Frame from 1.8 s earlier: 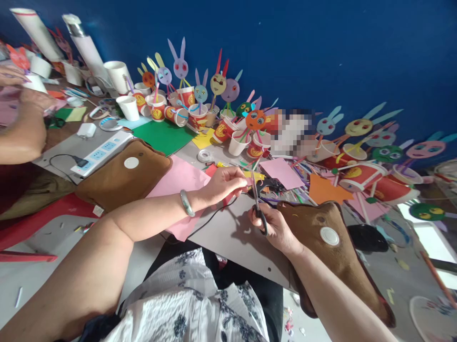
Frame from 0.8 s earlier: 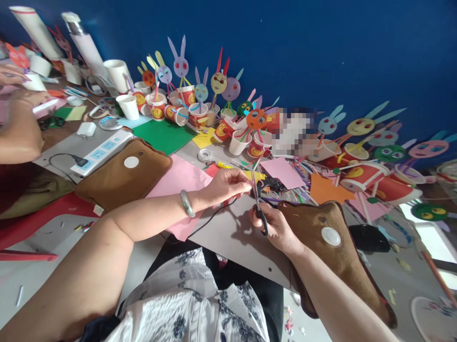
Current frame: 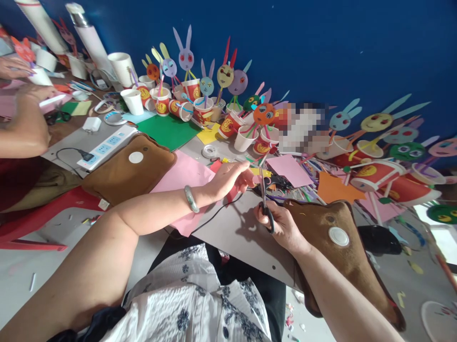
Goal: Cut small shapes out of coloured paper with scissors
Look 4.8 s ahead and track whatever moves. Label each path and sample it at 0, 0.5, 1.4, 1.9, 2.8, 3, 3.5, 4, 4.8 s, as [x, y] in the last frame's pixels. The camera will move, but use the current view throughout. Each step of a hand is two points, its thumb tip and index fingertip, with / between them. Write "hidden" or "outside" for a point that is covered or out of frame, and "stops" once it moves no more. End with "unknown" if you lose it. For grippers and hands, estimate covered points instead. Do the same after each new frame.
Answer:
left hand: [254, 158]/[253, 182] [266, 180]/[253, 185] [261, 183]/[251, 185] [259, 179]/[252, 184] [261, 184]/[252, 186] [261, 185]/[251, 185] [259, 180]/[252, 183] [259, 185]/[252, 186] [262, 185]/[251, 185]

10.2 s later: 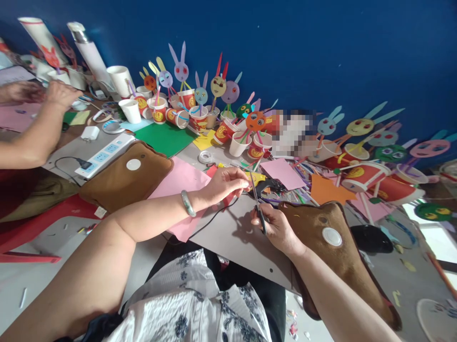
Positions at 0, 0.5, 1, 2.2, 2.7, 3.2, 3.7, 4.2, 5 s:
black-handled scissors: [258, 204] [270, 198] [266, 201] [266, 201] [266, 202] [259, 204] [258, 204] [258, 204] [266, 198]
small pink paper piece: [248, 184] [257, 202] [254, 205] [254, 206] [244, 196] [245, 195] [244, 195] [244, 195] [242, 188]
left hand: [251, 182]/[246, 185] [264, 203]/[257, 203] [252, 209]/[253, 207] [254, 210]/[251, 207] [252, 190]/[250, 192] [254, 187]/[249, 190] [253, 187]/[249, 190] [251, 188]/[249, 190] [248, 181]/[247, 186]
right hand: [247, 216]/[255, 224] [254, 209]/[258, 209] [254, 207]/[262, 214] [251, 209]/[259, 214] [258, 214]/[259, 218] [256, 217]/[255, 223] [256, 217]/[256, 224] [255, 218]/[256, 224] [254, 207]/[258, 215]

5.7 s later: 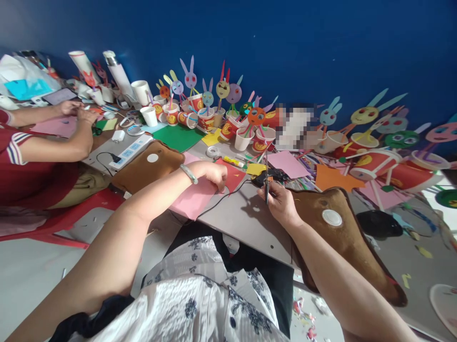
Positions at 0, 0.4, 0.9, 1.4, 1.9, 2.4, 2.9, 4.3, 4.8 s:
black-handled scissors: [266, 181] [266, 182] [265, 184] [249, 189] [249, 190] [253, 184] [251, 184] [242, 195] [246, 190]
left hand: [221, 194]/[217, 186] [220, 192]/[217, 186] [206, 183]/[206, 186] [146, 200]/[161, 179] [146, 191]/[162, 181] [215, 198]/[217, 199] [221, 193]/[216, 190] [222, 194]/[224, 197] [221, 195]/[222, 196]
right hand: [256, 187]/[267, 198] [255, 188]/[265, 198] [255, 187]/[265, 197] [247, 196]/[262, 203] [248, 196]/[261, 202] [250, 191]/[264, 199] [251, 191]/[263, 198] [246, 197]/[250, 202] [247, 195]/[252, 199]

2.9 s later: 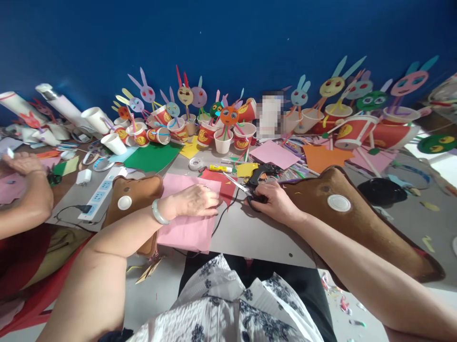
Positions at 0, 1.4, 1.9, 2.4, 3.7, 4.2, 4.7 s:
black-handled scissors: [246, 190] [241, 206] [243, 198] [248, 197] [248, 203] [252, 196] [232, 198]
left hand: [217, 210]/[211, 208] [219, 211]/[222, 213] [218, 213]/[219, 213] unknown
right hand: [248, 198]/[263, 202] [245, 208]/[251, 211] [245, 204]/[252, 207] [247, 202]/[256, 206] [249, 206]/[257, 209] [252, 201]/[260, 206] [235, 201]/[238, 202]

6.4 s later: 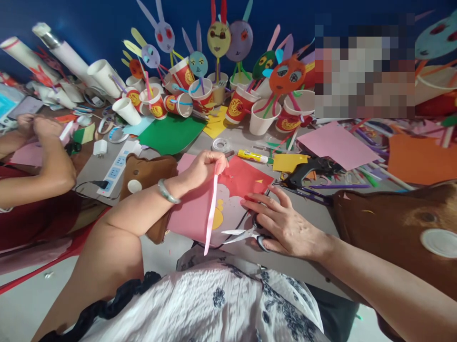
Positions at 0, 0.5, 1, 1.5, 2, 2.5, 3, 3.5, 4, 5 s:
black-handled scissors: [249, 234] [252, 234] [244, 238] [270, 202] [262, 197] [271, 194] [274, 192] [314, 191] [326, 192] [308, 191]
red paper sheet: [244, 181] [244, 181] [244, 181] [244, 181] [244, 181] [244, 181] [244, 181] [265, 156] [278, 160] [235, 137]
left hand: [232, 165]/[214, 175] [230, 167]/[215, 175] [231, 167]/[214, 176] [225, 162]/[219, 173] [232, 167]/[227, 181] [227, 171]/[232, 177] [228, 177]/[233, 181] [232, 170]/[246, 149] [235, 168]/[246, 150] [236, 162]/[234, 175]
right hand: [253, 237]/[258, 229] [250, 239]/[248, 224] [251, 243]/[254, 231] [262, 210]/[263, 205] [262, 204]/[264, 204] [269, 199]/[263, 195] [271, 199]/[267, 198] [287, 196]/[279, 181] [299, 200]/[285, 182] [282, 202]/[280, 198]

